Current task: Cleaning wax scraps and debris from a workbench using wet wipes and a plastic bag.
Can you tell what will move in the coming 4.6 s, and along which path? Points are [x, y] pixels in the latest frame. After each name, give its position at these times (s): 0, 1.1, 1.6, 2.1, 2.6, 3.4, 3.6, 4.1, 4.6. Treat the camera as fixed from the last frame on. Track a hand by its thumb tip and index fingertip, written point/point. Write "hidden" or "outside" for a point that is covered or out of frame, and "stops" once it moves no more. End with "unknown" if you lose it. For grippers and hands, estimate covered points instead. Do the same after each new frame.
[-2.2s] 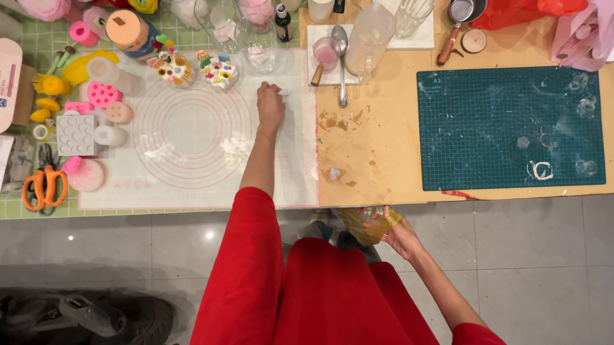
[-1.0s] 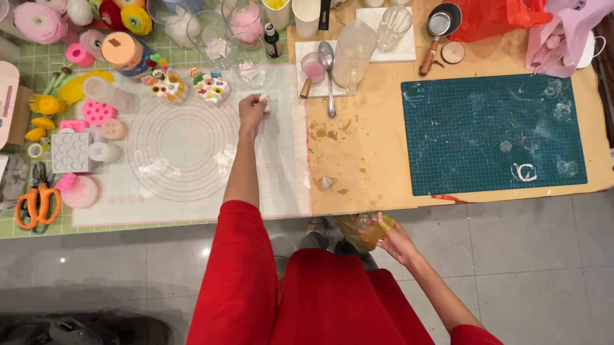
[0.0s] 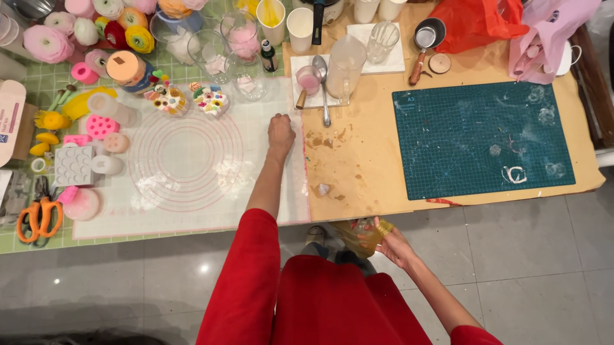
white wet wipe: [292, 123] [305, 147] [280, 121] [288, 125] [283, 130] [284, 125] [289, 129] [297, 113] [290, 124]
left hand: [286, 130]/[289, 123] [301, 151]/[303, 140] [273, 124]/[277, 118] [283, 133]/[286, 124] [281, 134]/[283, 128] [280, 136]/[284, 129] [285, 133]/[288, 128] [296, 125]/[300, 121] [297, 128]/[300, 126]

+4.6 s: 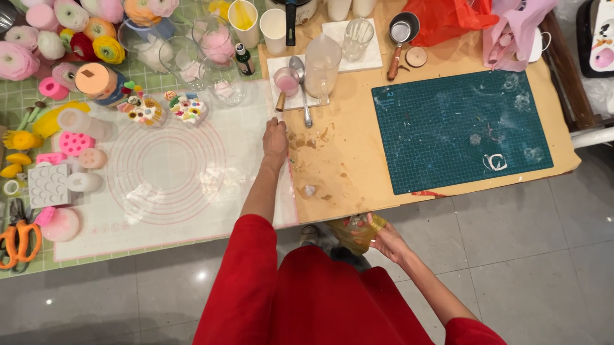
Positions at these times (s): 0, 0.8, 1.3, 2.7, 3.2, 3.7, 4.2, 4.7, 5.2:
white wet wipe: [272, 128] [262, 146] [276, 118] [226, 152] [276, 177] [327, 202] [219, 153] [205, 153] [192, 152]
yellow plastic bag: [357, 232] [355, 234] [355, 234] [346, 236] [344, 239] [344, 239] [342, 241] stops
left hand: [281, 132]/[283, 129] [270, 150]/[267, 141] [274, 134]/[278, 125] [233, 154]/[227, 146] [248, 161]/[252, 153] [331, 209]/[328, 199] [219, 150]/[215, 147] [228, 156]/[229, 148] [197, 151]/[190, 147]
right hand: [371, 214]/[362, 216] [370, 217]/[362, 219] [368, 217]/[361, 219] [360, 220]/[354, 223] [358, 223]/[353, 225] [360, 224]/[353, 226] [356, 225]/[351, 227] stops

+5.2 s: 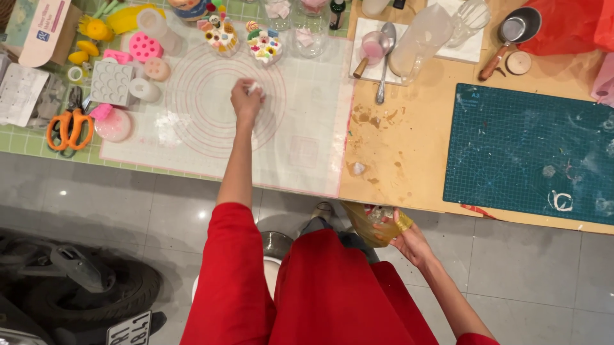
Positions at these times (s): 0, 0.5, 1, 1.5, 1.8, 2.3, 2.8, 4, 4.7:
white wet wipe: [255, 88] [245, 90] [242, 89] [238, 89] [236, 90] hidden hidden [357, 177] [254, 112]
left hand: [261, 88]/[255, 82] [244, 99]/[243, 92] [263, 88]/[264, 83] [240, 84]/[235, 82] [236, 88]/[229, 85] [241, 89]/[244, 86] [252, 107]/[256, 105] [358, 182]/[361, 172] [247, 120]/[251, 114]

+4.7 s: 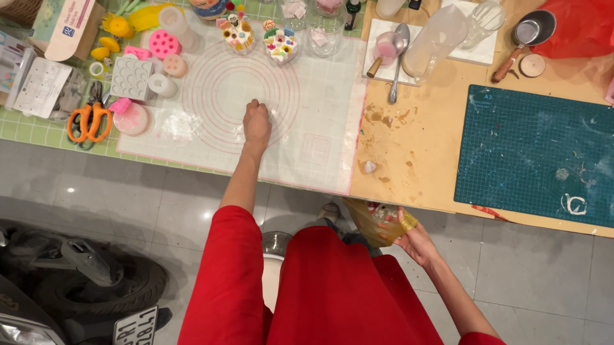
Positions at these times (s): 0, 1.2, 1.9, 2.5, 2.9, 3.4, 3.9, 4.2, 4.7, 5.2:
white wet wipe: [268, 112] [316, 124] [315, 127] [311, 127] [309, 127] [306, 127] [314, 133] [315, 134] [277, 145] [243, 155]
left hand: [260, 120]/[264, 114] [319, 123]/[318, 121] [307, 140]/[314, 135] [315, 143]/[322, 138] [312, 143]/[318, 132] [306, 127]/[303, 121] [309, 138]/[312, 134] [306, 141]/[311, 137] [305, 145]/[310, 140] [240, 150]/[239, 148]

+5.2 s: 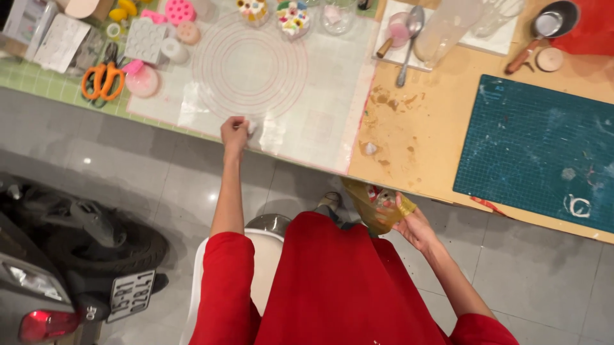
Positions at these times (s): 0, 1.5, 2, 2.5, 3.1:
white wet wipe: [250, 127] [316, 147] [295, 139] [296, 139] [276, 141]
yellow plastic bag: [377, 205] [369, 205] stops
left hand: [248, 121]/[247, 119] [316, 140]/[316, 135] [295, 146]/[293, 135] [296, 144]/[295, 137] [278, 141]/[274, 137]
right hand: [400, 197]/[389, 196] [390, 195]/[380, 199] stops

